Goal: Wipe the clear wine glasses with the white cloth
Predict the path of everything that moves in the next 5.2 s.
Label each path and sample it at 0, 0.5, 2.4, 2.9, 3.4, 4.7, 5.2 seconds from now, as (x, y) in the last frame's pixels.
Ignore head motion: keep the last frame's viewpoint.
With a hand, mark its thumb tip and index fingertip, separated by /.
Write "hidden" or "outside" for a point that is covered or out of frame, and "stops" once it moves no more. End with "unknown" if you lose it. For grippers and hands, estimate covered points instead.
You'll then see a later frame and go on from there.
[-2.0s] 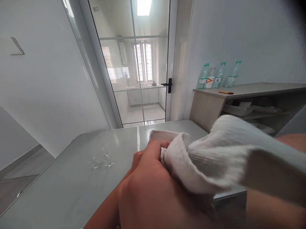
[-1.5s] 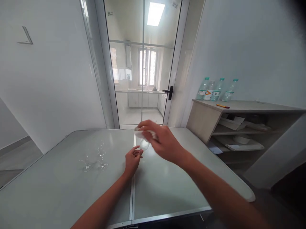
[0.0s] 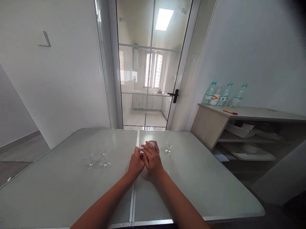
white cloth: (153, 145) hidden (155, 156) (154, 163) (150, 159) (150, 164) (148, 163)
clear wine glass: (149, 149) hidden (151, 154) (152, 157) (147, 151) (145, 150) (145, 149)
left hand: (146, 155)/(141, 155) (151, 163)/(147, 162) (150, 154)/(142, 157) (147, 161)/(147, 162) (147, 152)/(141, 155) (143, 148)/(144, 145) (143, 148)/(144, 145)
right hand: (143, 155)/(139, 150) (151, 151)/(150, 155) (156, 148)/(155, 146) (154, 150)/(154, 150) (149, 151)/(147, 150) (144, 156)/(142, 158) unknown

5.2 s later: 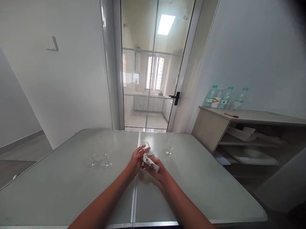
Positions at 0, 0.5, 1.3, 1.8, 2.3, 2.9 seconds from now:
white cloth: (149, 164) (146, 164) (157, 153) (150, 162) (150, 162) (152, 157)
clear wine glass: (146, 150) (144, 151) (143, 151) (145, 151) (148, 153) (139, 149)
left hand: (144, 149)/(146, 146) (145, 150)/(144, 146) (148, 154)/(141, 144) (148, 155)/(143, 144) (149, 157)/(146, 146) (144, 151)/(138, 142)

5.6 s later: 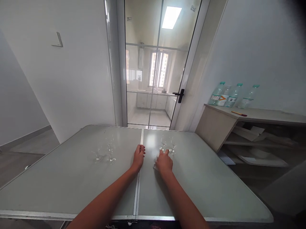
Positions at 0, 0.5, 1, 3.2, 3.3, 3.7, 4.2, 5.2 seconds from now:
white cloth: (156, 163) (116, 166) (147, 157) (158, 150) (158, 151) (159, 146) (157, 148) (157, 152)
clear wine glass: (111, 153) (111, 153) (132, 158) (152, 153) (152, 153) (151, 149) (154, 155) (154, 157)
right hand: (161, 160)/(161, 153) (115, 159)/(112, 144) (142, 148)/(143, 148) (166, 147)/(158, 147) (161, 148)/(156, 145) (156, 152)/(155, 150) (161, 151)/(158, 145) (161, 151)/(157, 151)

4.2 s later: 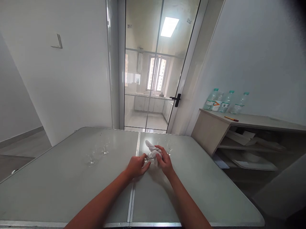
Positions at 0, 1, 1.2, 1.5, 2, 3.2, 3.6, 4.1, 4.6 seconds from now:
white cloth: (153, 151) (153, 154) stops

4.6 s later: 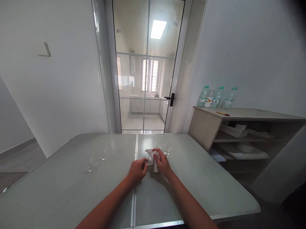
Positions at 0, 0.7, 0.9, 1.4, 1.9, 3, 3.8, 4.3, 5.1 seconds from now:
white cloth: (153, 158) (152, 158) (153, 158) (155, 158) (157, 160) (158, 153) (151, 153) (158, 165) (149, 159)
left hand: (146, 164)/(148, 165) (148, 164)/(148, 167) (151, 162)/(149, 166) (152, 165)/(149, 167) (153, 161)/(150, 167) (150, 159)/(150, 163) (149, 160)/(148, 167) (153, 166)/(151, 169) (148, 163)/(146, 168)
right hand: (154, 154)/(152, 152) (154, 153)/(152, 155) (155, 152)/(155, 153) (158, 151)/(154, 149) (161, 150)/(157, 151) (166, 148)/(159, 146) (151, 157)/(149, 148) (158, 150)/(155, 155) (146, 157)/(147, 155)

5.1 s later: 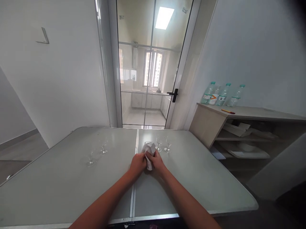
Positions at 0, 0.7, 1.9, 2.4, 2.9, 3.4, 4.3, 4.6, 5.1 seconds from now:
white cloth: (150, 154) (148, 163) (148, 168) (147, 167) (147, 169) (149, 161) (151, 162) (151, 160) (147, 168)
clear wine glass: (148, 156) (146, 149) (147, 151) (145, 150) (145, 148) (146, 151) (150, 154) (142, 146) (139, 146)
left hand: (148, 158)/(146, 163) (145, 149)/(145, 144) (147, 152)/(148, 146) (145, 152)/(145, 143) (145, 152)/(144, 142) (150, 156)/(147, 143) (152, 159)/(150, 146) (146, 150)/(141, 140) (144, 148)/(138, 139)
right hand: (147, 152)/(148, 150) (148, 153)/(145, 155) (150, 154)/(147, 155) (149, 153)/(147, 156) (149, 153)/(147, 155) (150, 151)/(147, 151) (150, 156)/(151, 150) (151, 152)/(152, 154) (150, 169)/(141, 160)

